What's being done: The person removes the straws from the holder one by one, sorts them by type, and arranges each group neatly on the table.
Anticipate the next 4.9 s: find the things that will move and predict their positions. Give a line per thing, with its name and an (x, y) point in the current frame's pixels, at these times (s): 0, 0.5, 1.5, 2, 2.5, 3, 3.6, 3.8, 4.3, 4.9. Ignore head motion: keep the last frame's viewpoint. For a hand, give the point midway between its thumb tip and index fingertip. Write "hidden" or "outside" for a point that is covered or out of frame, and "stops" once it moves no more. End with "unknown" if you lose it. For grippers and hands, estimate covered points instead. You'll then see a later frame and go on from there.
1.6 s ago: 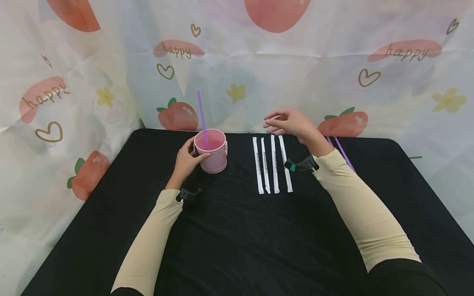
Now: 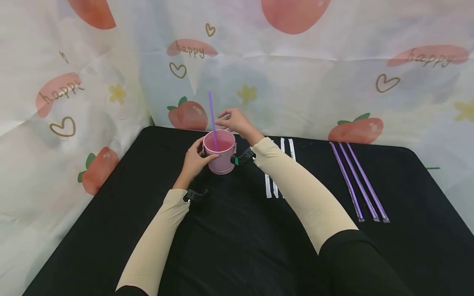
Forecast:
purple plastic straw: (214, 130) (215, 130) (218, 128) (223, 121) (222, 112) (220, 101) (227, 100) (238, 112) (266, 140) (304, 159)
right hand: (225, 121) (222, 125) (223, 126) (228, 117) (228, 108) (224, 97) (233, 101) (243, 112) (271, 136) (308, 154)

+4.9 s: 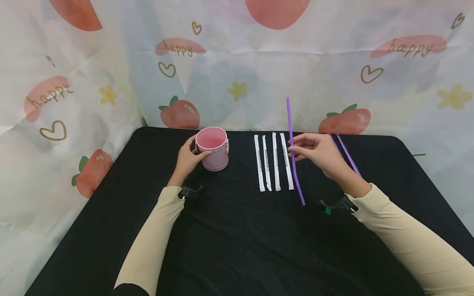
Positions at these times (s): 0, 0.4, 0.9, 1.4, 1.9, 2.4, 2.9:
purple plastic straw: (293, 152) (316, 155) (325, 158) (326, 163) (324, 166) (323, 168) hidden
right hand: (297, 147) (319, 148) (329, 150) (329, 153) (328, 157) (328, 159) unknown

